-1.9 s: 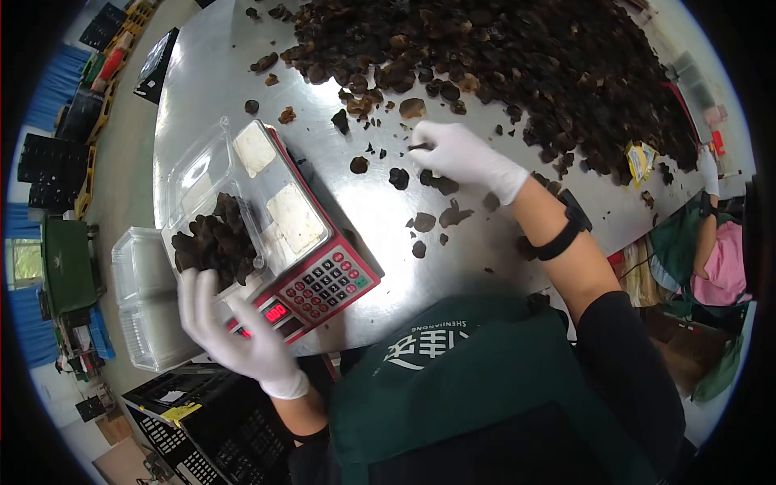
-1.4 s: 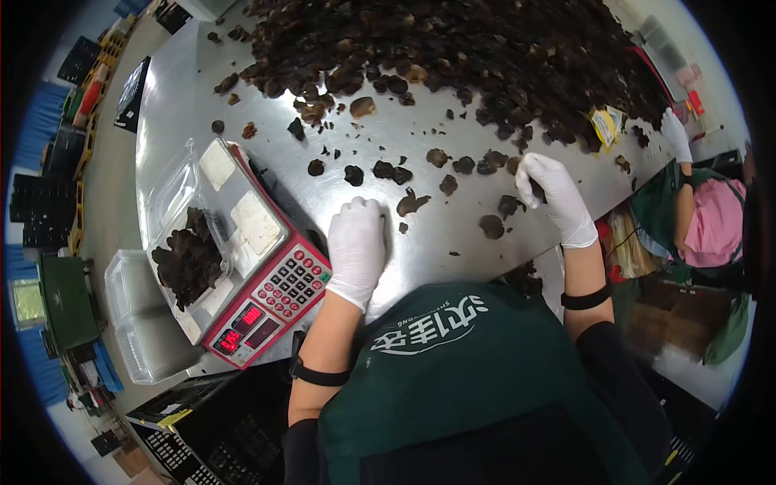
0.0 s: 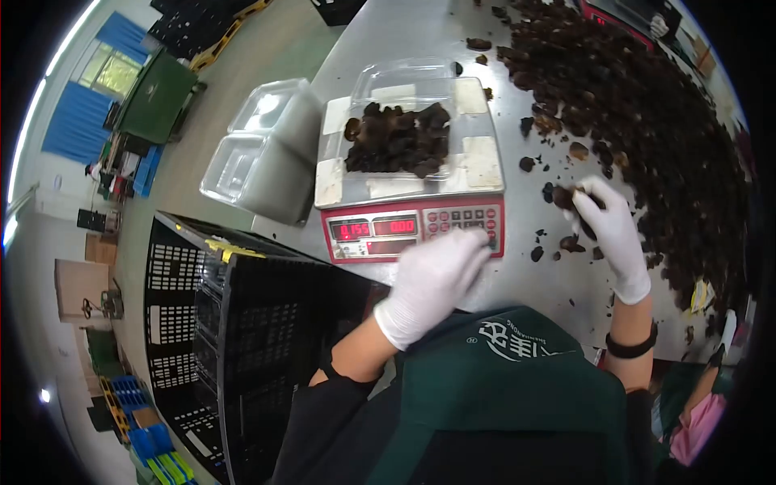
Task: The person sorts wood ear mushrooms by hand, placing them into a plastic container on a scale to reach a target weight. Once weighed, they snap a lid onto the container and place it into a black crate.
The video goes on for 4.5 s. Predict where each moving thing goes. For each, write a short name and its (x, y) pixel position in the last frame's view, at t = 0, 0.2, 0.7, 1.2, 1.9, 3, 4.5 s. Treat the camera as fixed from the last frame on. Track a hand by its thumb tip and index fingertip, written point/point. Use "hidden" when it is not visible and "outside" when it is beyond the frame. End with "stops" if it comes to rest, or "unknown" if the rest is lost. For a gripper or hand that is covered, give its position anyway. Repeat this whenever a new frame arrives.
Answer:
small handful of wood ear mushrooms: (575, 209) (484, 108) hidden hidden hidden hidden hidden
dark wood ear mushroom piece: hidden hidden hidden hidden hidden (576, 193) (550, 194)
left hand: (483, 252)/(481, 240) (337, 143)/(330, 134) (340, 123)/(329, 105) (311, 136)/(310, 123) (435, 165)/(411, 123) (307, 149)/(275, 124) (421, 155)/(406, 108)
right hand: (574, 194)/(569, 204) (475, 112)/(477, 107) (411, 79)/(413, 84) (453, 168)/(450, 156) (546, 215)/(551, 180) (588, 177)/(579, 177) (650, 290)/(654, 282)

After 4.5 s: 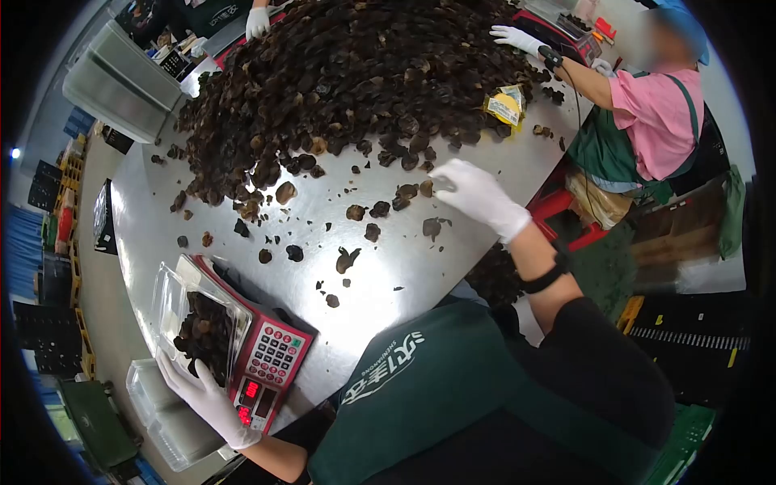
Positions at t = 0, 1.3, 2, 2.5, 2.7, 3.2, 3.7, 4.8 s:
clear plastic clamshell container: (196, 325) (196, 325) (196, 325) (196, 325) (196, 325) (196, 325) (190, 337) (216, 345)
brown wood ear mushroom piece: (427, 188) (395, 162) (164, 335) (179, 342) hidden hidden hidden hidden
left hand: (194, 363)/(162, 351) (194, 397)/(162, 389) (199, 395)/(169, 389) (191, 398)/(164, 392) (172, 412)/(149, 408) (119, 370)/(111, 369) (148, 352)/(128, 341) (239, 437)/(203, 419)
right hand: (440, 192)/(437, 180) (392, 165)/(395, 165) (162, 337)/(168, 333) (183, 352)/(193, 338) (163, 340)/(171, 328) (220, 278)/(229, 282) (210, 275)/(229, 296) (249, 330)/(217, 293)

